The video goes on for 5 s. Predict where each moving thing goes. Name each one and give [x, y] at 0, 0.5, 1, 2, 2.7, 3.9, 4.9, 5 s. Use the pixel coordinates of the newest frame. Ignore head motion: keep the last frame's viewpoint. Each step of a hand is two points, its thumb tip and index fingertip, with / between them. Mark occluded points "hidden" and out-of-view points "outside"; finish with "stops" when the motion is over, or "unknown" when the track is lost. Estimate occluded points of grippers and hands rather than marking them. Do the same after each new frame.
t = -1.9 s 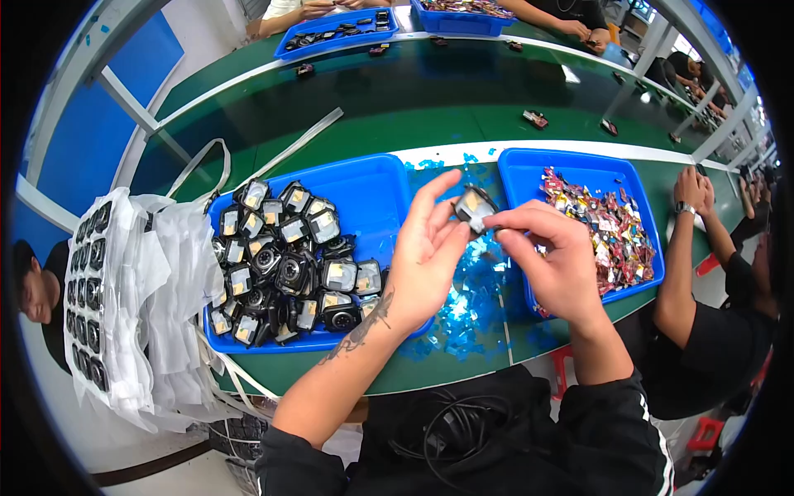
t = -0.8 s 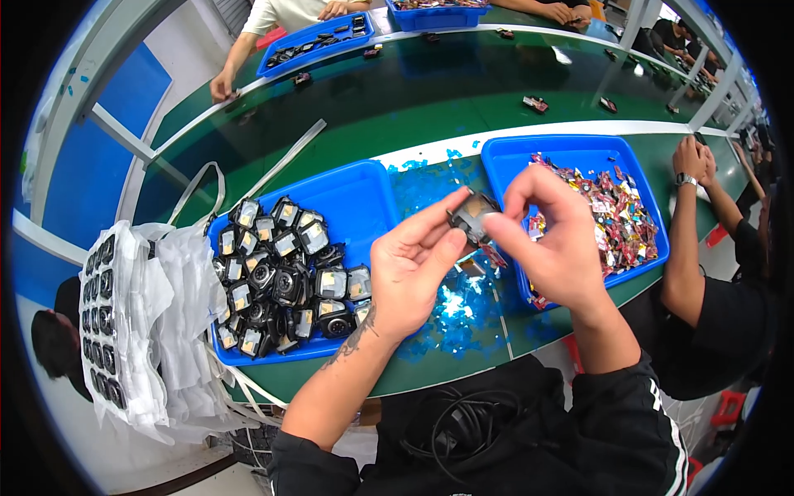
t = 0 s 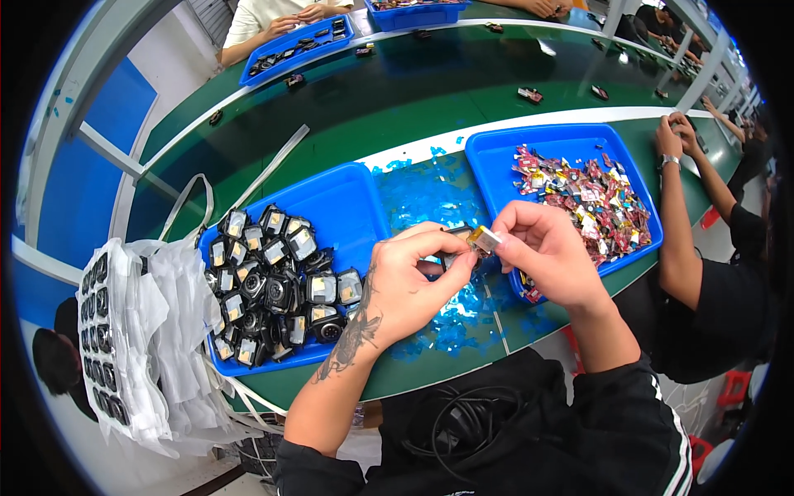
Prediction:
black smartwatch case: [454, 241] [466, 235] [470, 230] [447, 108] [465, 99] stops
red circuit board with battery: [484, 242] [470, 233] [480, 233] [450, 114] [472, 108] stops
black smartwatch case: [350, 288] [350, 288] [350, 288] [350, 288] [336, 263] [416, 234] [419, 231] [410, 236]
red circuit board with battery: hidden hidden hidden hidden hidden [463, 249] [460, 248] [448, 234]
left hand: [469, 259]/[469, 248] [473, 257]/[471, 224] [471, 254]/[459, 199] unknown
right hand: [491, 238]/[493, 246] [484, 242]/[496, 207] [481, 242]/[499, 204] [444, 105]/[454, 90] [548, 154]/[545, 145] [466, 239]/[462, 241] [463, 231]/[454, 224] [474, 219]/[468, 214]

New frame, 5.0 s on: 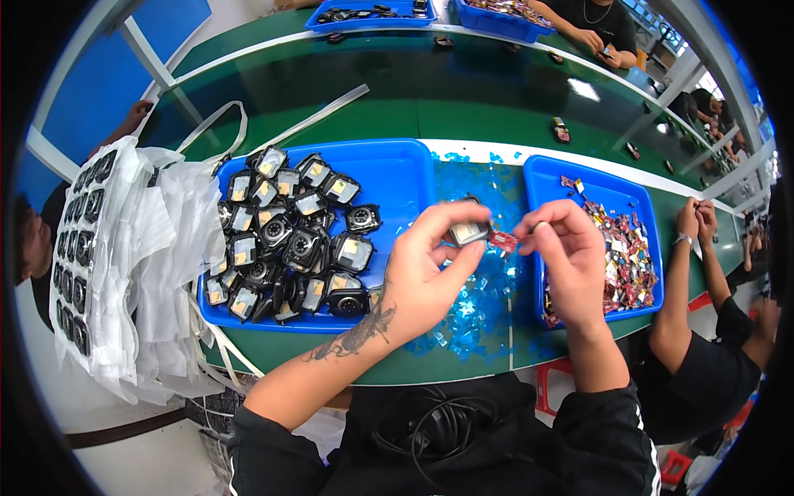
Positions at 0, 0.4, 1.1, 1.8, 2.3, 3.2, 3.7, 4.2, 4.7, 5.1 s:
black smartwatch case: [468, 232] [479, 252] [491, 234] [498, 241] [510, 260] [500, 242] [505, 280] [497, 274] [502, 265] [504, 266]
red circuit board with battery: [502, 241] [506, 253] [511, 279] [510, 290] [509, 300] [515, 281] [517, 319] [518, 295] [507, 286] [510, 278]
left hand: [482, 251]/[479, 214] [463, 268]/[482, 218] [470, 236]/[485, 217] [482, 262]/[492, 227] [478, 270]/[494, 235] [483, 277]/[511, 248] [494, 311]/[503, 300] [490, 299]/[494, 290] [497, 293]/[510, 255] [500, 287]/[511, 255]
right hand: [531, 234]/[526, 228] [501, 263]/[498, 253] [518, 256]/[509, 234] [501, 262]/[509, 264] [513, 269]/[531, 274] [504, 303]/[523, 279] [522, 320]/[525, 308] [514, 304]/[515, 288] [510, 281]/[530, 255] [515, 275]/[537, 246]

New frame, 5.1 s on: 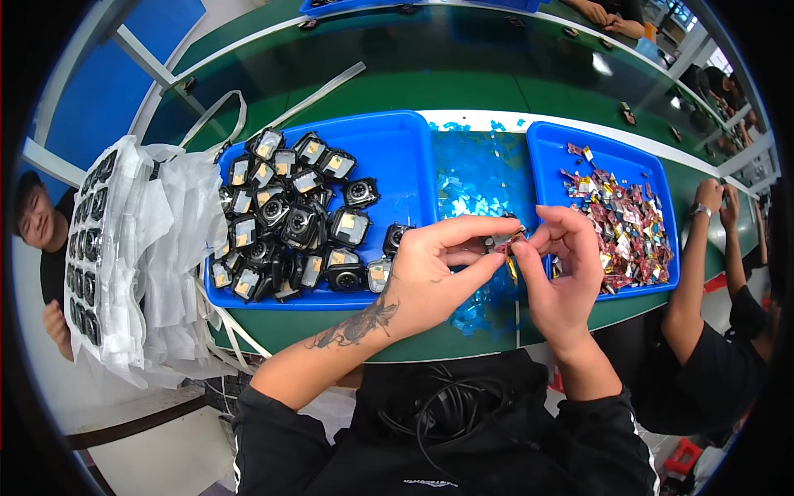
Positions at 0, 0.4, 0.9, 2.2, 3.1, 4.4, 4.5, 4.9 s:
black smartwatch case: [504, 236] [508, 232] [513, 233] [588, 86] stops
red circuit board with battery: [507, 248] [513, 251] [515, 248] [584, 90] stops
black smartwatch case: [361, 192] [361, 192] [361, 192] [361, 192] [440, 189] [465, 202] [456, 194] [453, 231]
red circuit board with battery: hidden hidden hidden hidden [522, 231] [503, 229] [521, 230] hidden
left hand: [500, 258]/[511, 224] [500, 262]/[508, 216] [499, 262]/[509, 214] [389, 172]/[383, 150] [476, 241]/[481, 205] [476, 216]/[485, 189] [463, 207]/[460, 164] [458, 233]/[466, 206]
right hand: [518, 246]/[539, 214] [522, 249]/[542, 204] [521, 249]/[538, 212] [570, 104]/[576, 104] [543, 193]/[539, 185] [524, 228]/[525, 209] [539, 229]/[543, 210] [483, 243]/[483, 231]

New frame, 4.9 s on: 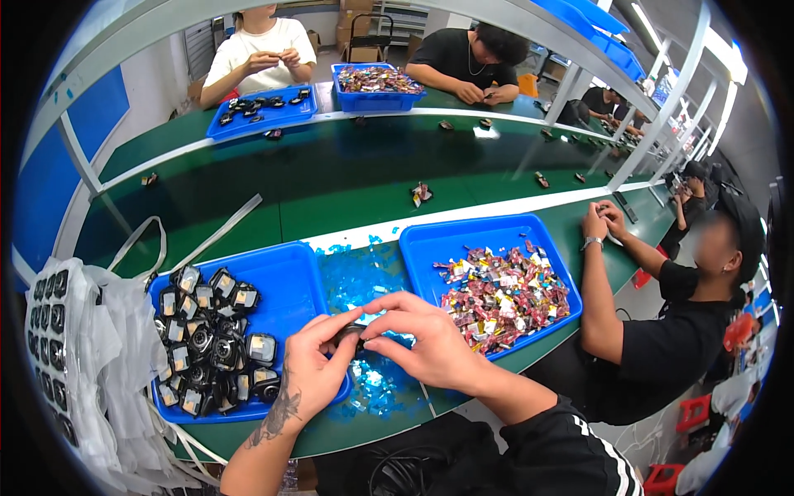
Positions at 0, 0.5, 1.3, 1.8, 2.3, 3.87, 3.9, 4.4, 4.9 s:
black smartwatch case: [349, 339] [337, 308] [387, 303] [379, 293] [393, 306] [400, 305] [400, 305] [408, 304] [406, 299]
red circuit board with battery: hidden hidden [397, 350] [382, 334] [384, 340] [391, 329] stops
left hand: [354, 339]/[356, 315] [337, 327]/[341, 299] [369, 336]/[371, 302] [351, 321]/[348, 281] [359, 342]/[377, 322] [376, 344]/[374, 305] [376, 343]/[374, 305] [379, 343]/[377, 301] [369, 337]/[360, 294]
right hand: [373, 343]/[370, 334] [376, 337]/[371, 327] [379, 326]/[383, 320] [389, 359]/[390, 333] [391, 345]/[391, 335] [394, 331]/[410, 320] [393, 334]/[410, 322] [394, 333]/[420, 318] [380, 332]/[388, 292]

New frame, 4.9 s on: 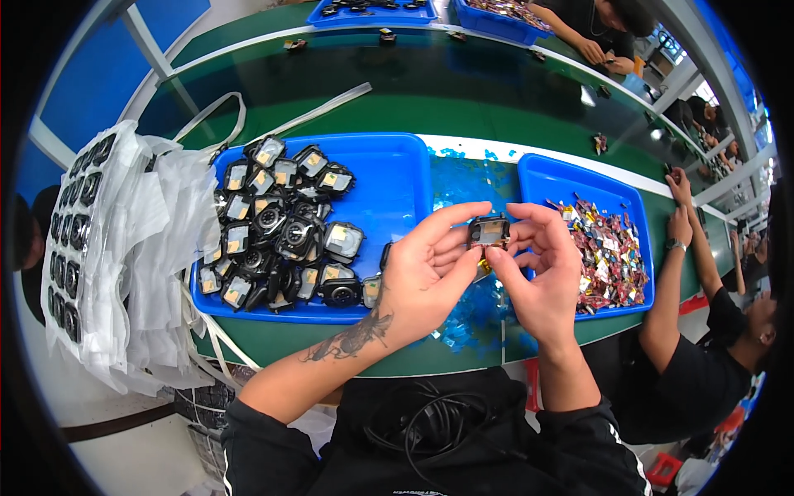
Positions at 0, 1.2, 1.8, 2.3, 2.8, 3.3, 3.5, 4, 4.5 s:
black smartwatch case: [489, 232] [473, 123] stops
red circuit board with battery: [486, 253] hidden [553, 132] stops
black smartwatch case: hidden [401, 199] [421, 205] [420, 221] [445, 244] [443, 255] [440, 256] [459, 236] [465, 227]
red circuit board with battery: hidden hidden hidden [551, 205] [463, 275] [472, 273] [476, 273] [485, 271] [519, 273]
left hand: [477, 255]/[480, 204] [385, 198]/[380, 192] [426, 212]/[429, 180] [430, 224]/[438, 214] [463, 293]/[472, 264] [461, 290]/[469, 278] [457, 283]/[463, 274] [481, 263]/[479, 256] [464, 239]/[460, 205]
right hand: [487, 253]/[508, 212] [469, 135]/[471, 130] [552, 219]/[554, 211] [563, 203]/[561, 200] [503, 275]/[503, 264] [484, 281]/[480, 283] [476, 265]/[477, 267] [483, 253]/[480, 235] [526, 247]/[519, 230]

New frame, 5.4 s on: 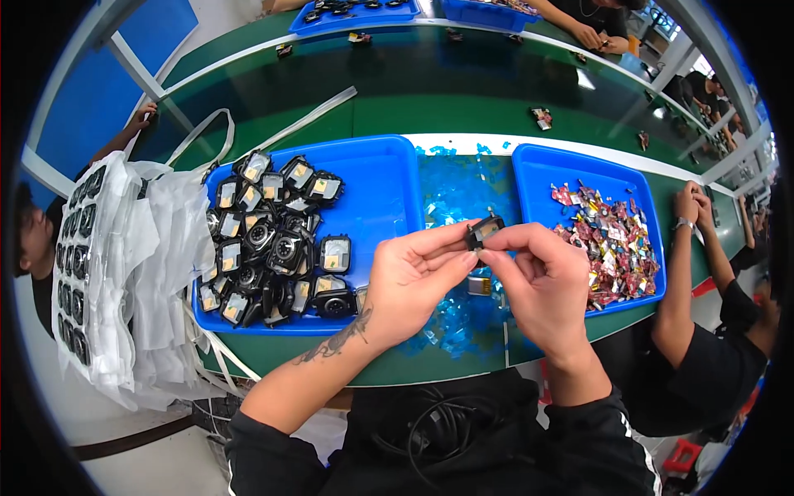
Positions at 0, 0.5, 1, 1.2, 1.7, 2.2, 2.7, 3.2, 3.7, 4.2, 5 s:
black smartwatch case: [485, 232] [491, 234] [487, 234] [495, 244] [485, 231] [486, 270] [488, 269] [488, 277] [496, 258] [498, 262] [484, 126]
red circuit board with battery: [481, 281] [496, 287] [490, 286] [489, 292] [493, 265] [501, 292] [499, 298] [498, 298] [495, 279] [497, 282] [489, 138]
left hand: [469, 260]/[473, 220] [477, 266]/[482, 224] [476, 267]/[482, 227] [477, 270]/[484, 231] [468, 263]/[482, 226] [474, 286]/[483, 273] [476, 300]/[481, 287] [481, 307]/[487, 292] [486, 289]/[501, 254] [486, 286]/[502, 242] [367, 235]/[348, 210]
right hand: [492, 255]/[495, 242] [492, 254]/[495, 240] [489, 253]/[495, 242] [494, 251]/[516, 248] [508, 266]/[520, 254] [511, 284]/[512, 268] [512, 285]/[515, 281] [503, 294]/[518, 273] [504, 276]/[530, 248] [506, 284]/[524, 249] [493, 138]/[495, 111]

